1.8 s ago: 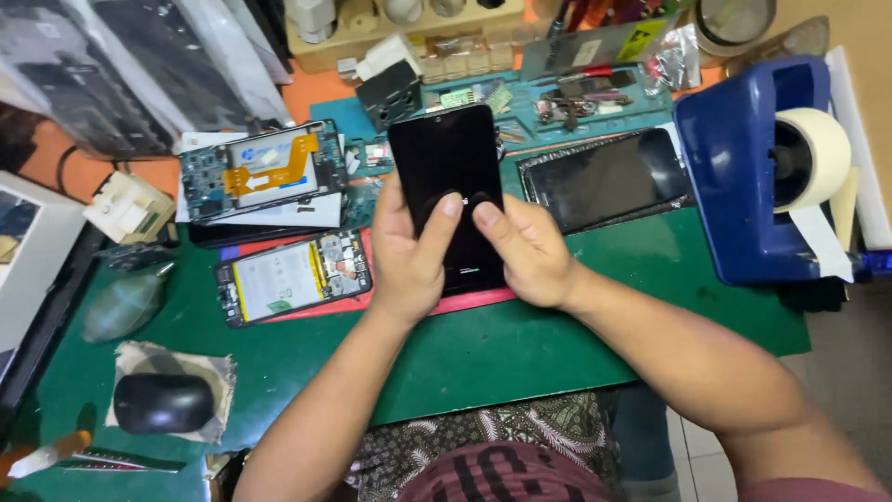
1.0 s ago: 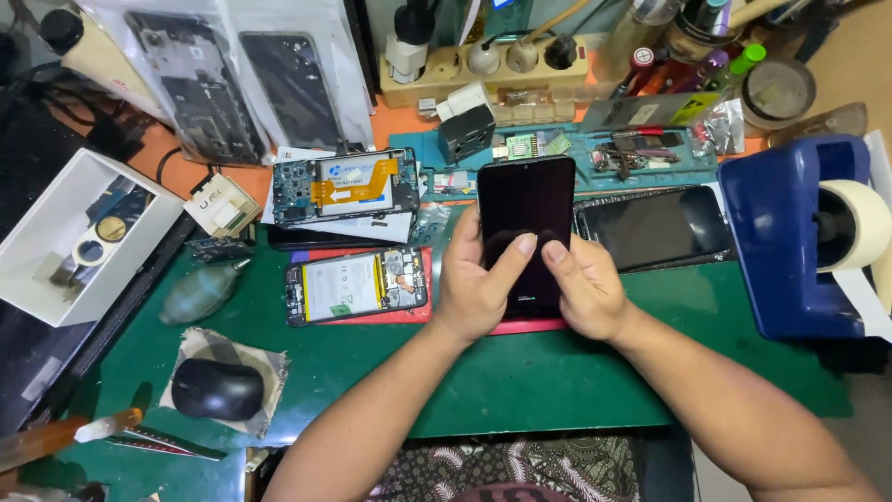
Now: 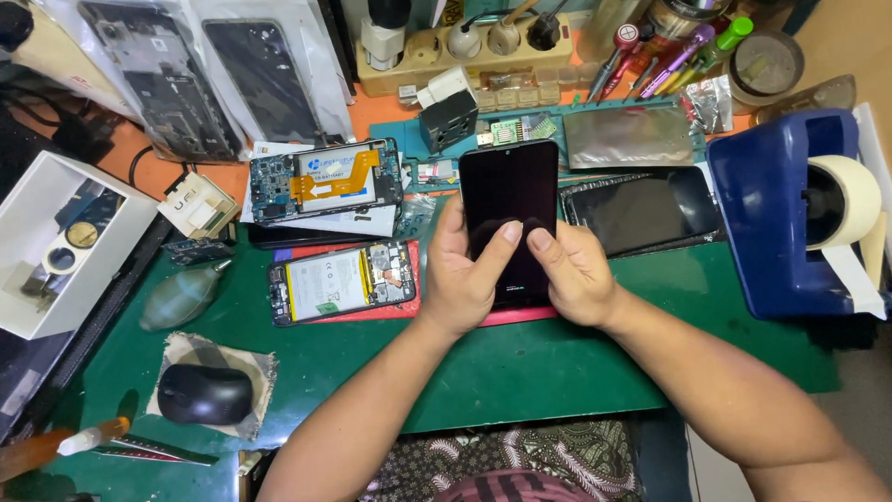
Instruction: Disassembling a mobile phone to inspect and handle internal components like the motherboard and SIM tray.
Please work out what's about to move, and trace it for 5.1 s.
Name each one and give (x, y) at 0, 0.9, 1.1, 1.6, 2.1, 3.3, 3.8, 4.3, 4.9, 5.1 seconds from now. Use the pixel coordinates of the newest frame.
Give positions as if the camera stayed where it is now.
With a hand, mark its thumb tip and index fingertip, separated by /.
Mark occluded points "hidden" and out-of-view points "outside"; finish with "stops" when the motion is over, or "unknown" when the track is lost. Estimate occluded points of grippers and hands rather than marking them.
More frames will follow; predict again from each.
black smartphone with its back cover removed: (509, 224) (489, 209) (490, 211) (493, 215) (496, 214) hidden (497, 216) stops
left hand: (510, 226)/(494, 188) (490, 208)/(476, 178) (492, 210)/(478, 179) (499, 215)/(484, 183) (495, 219)/(480, 180) unknown
right hand: (533, 218)/(530, 266) (618, 173)/(620, 151) (610, 170)/(612, 145) (534, 221)/(520, 193) (534, 226)/(522, 201) (530, 224)/(521, 214) stops

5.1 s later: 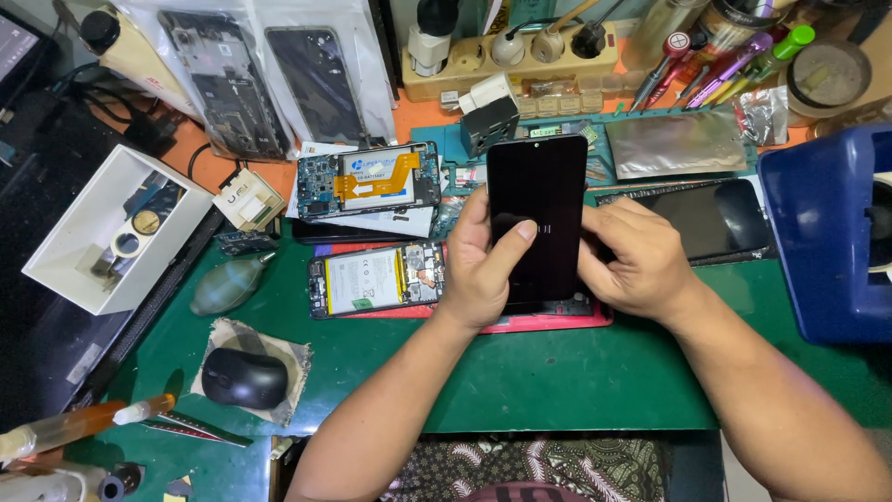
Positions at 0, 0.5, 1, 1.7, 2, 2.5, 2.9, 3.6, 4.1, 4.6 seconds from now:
black smartphone with its back cover removed: (535, 219) (500, 200) (477, 256) (482, 275) (485, 274) (489, 264) (514, 219) (515, 191) (516, 199) (513, 202)
left hand: (528, 224)/(520, 184) (492, 208)/(486, 175) (449, 212)/(471, 169) (426, 225)/(476, 237) (429, 225)/(476, 237) (436, 206)/(474, 187) (416, 206)/(457, 184) (469, 242)/(478, 164) (487, 244)/(490, 162) (453, 239)/(489, 164)
right hand: (570, 231)/(559, 218) (563, 262)/(549, 251) (567, 282)/(559, 264) (563, 315)/(603, 286) (564, 316)/(594, 279) (557, 285)/(560, 232) (580, 250)/(565, 251) (571, 247)/(551, 285) (555, 262)/(552, 307) (561, 266)/(557, 299)

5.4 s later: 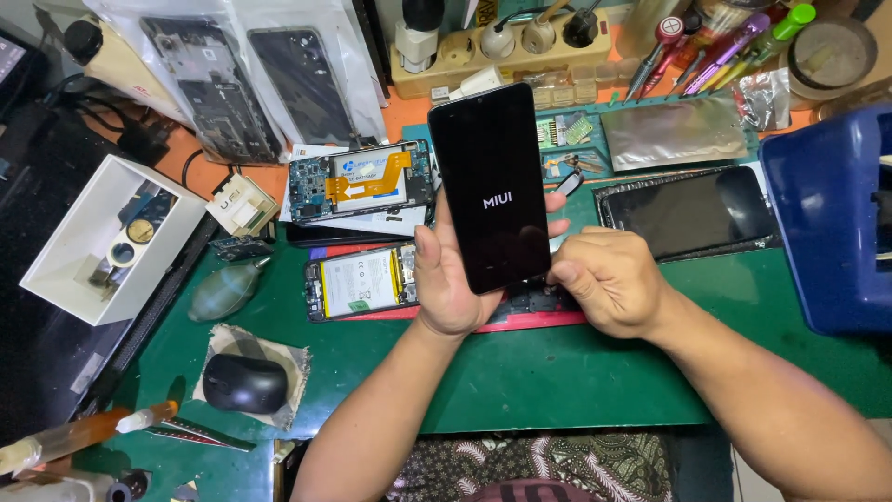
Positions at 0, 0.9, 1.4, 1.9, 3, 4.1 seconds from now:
black smartphone with its back cover removed: (492, 188) (496, 191) (497, 190) (498, 193) (535, 209) (534, 204)
left hand: (411, 226)/(463, 156) (423, 224)/(470, 155) (419, 231)/(473, 161) (422, 232)/(471, 168) (435, 246)/(501, 189) (458, 249)/(523, 171)
right hand: (558, 258)/(559, 291) (555, 265)/(558, 291) (547, 268)/(560, 292) (561, 270)/(566, 299) (626, 249)/(638, 157) (593, 277)/(575, 206)

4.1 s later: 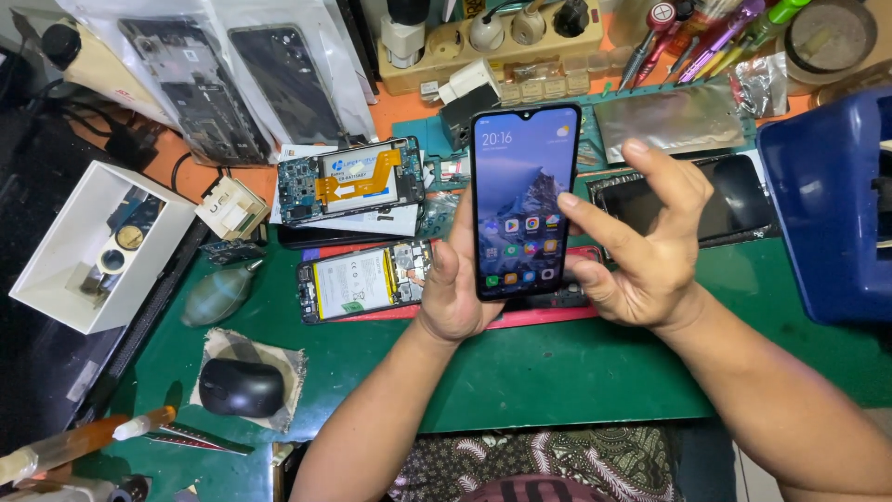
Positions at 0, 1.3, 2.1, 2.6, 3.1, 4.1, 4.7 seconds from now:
black smartphone with its back cover removed: (523, 201) (529, 205) (527, 204) (527, 204) (574, 199) (551, 209) (496, 212)
left hand: (445, 250)/(512, 167) (440, 247)/(514, 169) (436, 248)/(504, 169) (442, 243)/(511, 172) (577, 258)/(590, 212) (573, 246)/(564, 192) (463, 228)/(443, 133)
right hand: (584, 274)/(565, 201) (625, 268)/(599, 190) (623, 265)/(597, 192) (623, 265)/(597, 192) (661, 222)/(630, 141) (637, 191)/(609, 162) (635, 234)/(595, 157)

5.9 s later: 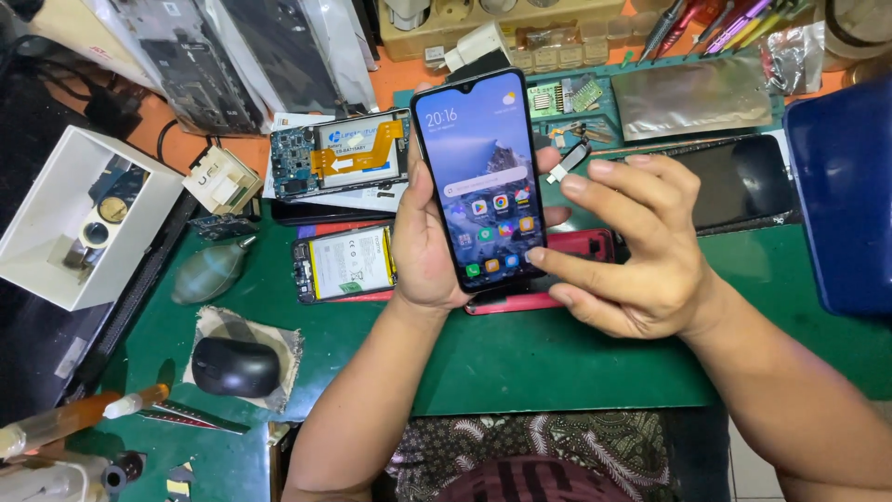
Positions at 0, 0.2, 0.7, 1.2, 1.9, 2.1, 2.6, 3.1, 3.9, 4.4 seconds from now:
black smartphone with its back cover removed: (481, 180) (483, 182) (505, 195) (505, 195) (502, 193) (499, 191) (497, 190) (504, 194) (500, 191) (507, 194)
left hand: (423, 167)/(473, 111) (424, 169)/(435, 100) (449, 181)/(458, 106) (453, 183)/(460, 105) (446, 183)/(452, 102) (443, 181)/(449, 99) (443, 179)/(443, 104) (449, 184)/(455, 105) (445, 181)/(445, 108) (452, 185)/(452, 112)
right hand: (563, 294)/(533, 258) (561, 290)/(531, 254) (549, 316)/(523, 259) (553, 299)/(532, 263) (566, 268)/(558, 207) (563, 272)/(554, 211) (525, 290)/(557, 203) (528, 292)/(566, 200) (513, 291)/(546, 209) (508, 298)/(540, 212)

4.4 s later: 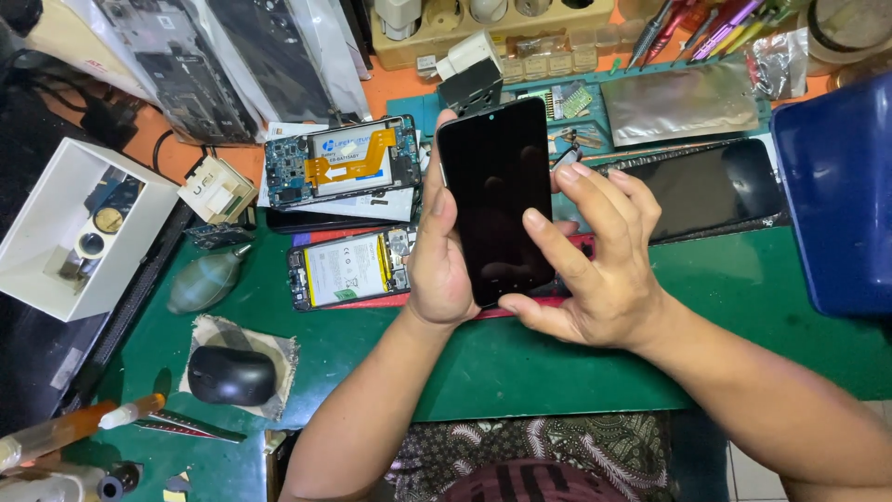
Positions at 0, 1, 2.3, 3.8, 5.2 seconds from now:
black smartphone with its back cover removed: (499, 201) (483, 195) (471, 189) (478, 191) (481, 187)
left hand: (445, 193)/(445, 121) (423, 188)/(426, 116) (407, 180)/(410, 106) (393, 198)/(415, 102) (406, 183)/(427, 101)
right hand: (502, 303)/(531, 218) (555, 295)/(565, 200) (508, 297)/(492, 270) (513, 291)/(507, 276) (516, 290)/(509, 268)

